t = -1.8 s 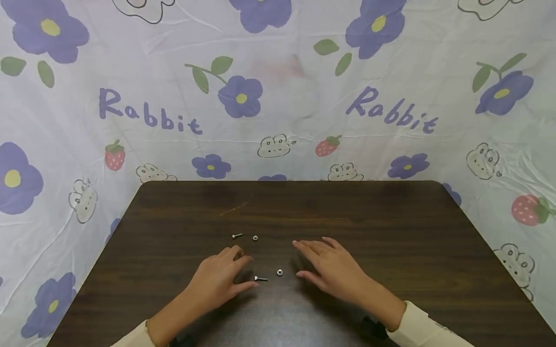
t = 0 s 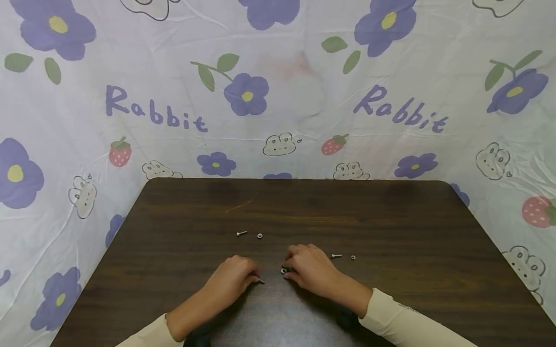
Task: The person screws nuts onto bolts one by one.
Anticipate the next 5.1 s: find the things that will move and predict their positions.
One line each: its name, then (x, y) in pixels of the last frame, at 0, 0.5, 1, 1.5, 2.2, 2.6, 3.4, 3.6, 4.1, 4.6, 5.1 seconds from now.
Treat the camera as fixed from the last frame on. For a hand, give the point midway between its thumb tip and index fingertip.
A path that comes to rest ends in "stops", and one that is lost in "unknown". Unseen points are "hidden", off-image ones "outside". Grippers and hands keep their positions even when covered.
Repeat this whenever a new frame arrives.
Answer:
silver bolt: (260, 280) (259, 278) (259, 275) (262, 267) (272, 254) (279, 248) (291, 251) (291, 251) (293, 247) (294, 243) (295, 243)
silver hex nut: (283, 271) (282, 272) (283, 268) (291, 260) (302, 255) (302, 253) (298, 252) (297, 252) (299, 248) (301, 245) (301, 243)
left hand: (265, 270) (264, 268) (264, 264) (266, 258) (275, 245) (282, 241) (292, 243) (292, 243) (292, 239) stops
right hand: (287, 264) (286, 265) (286, 262) (293, 252) (303, 250) (302, 248) (298, 247) (298, 246) (300, 243) (301, 240) (302, 238)

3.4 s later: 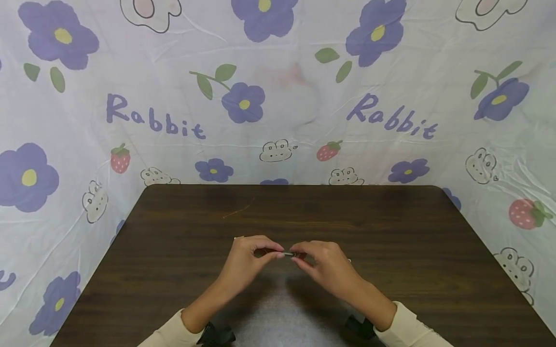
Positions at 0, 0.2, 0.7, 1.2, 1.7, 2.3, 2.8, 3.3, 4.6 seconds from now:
silver bolt: (287, 254) (287, 254) (288, 250) (290, 246) stops
silver hex nut: (294, 254) (293, 255) (295, 251) (296, 248) (297, 246) stops
right hand: (294, 250) (294, 249) (295, 246) (297, 242) (298, 241) (298, 241) (300, 239) (297, 237) (301, 240)

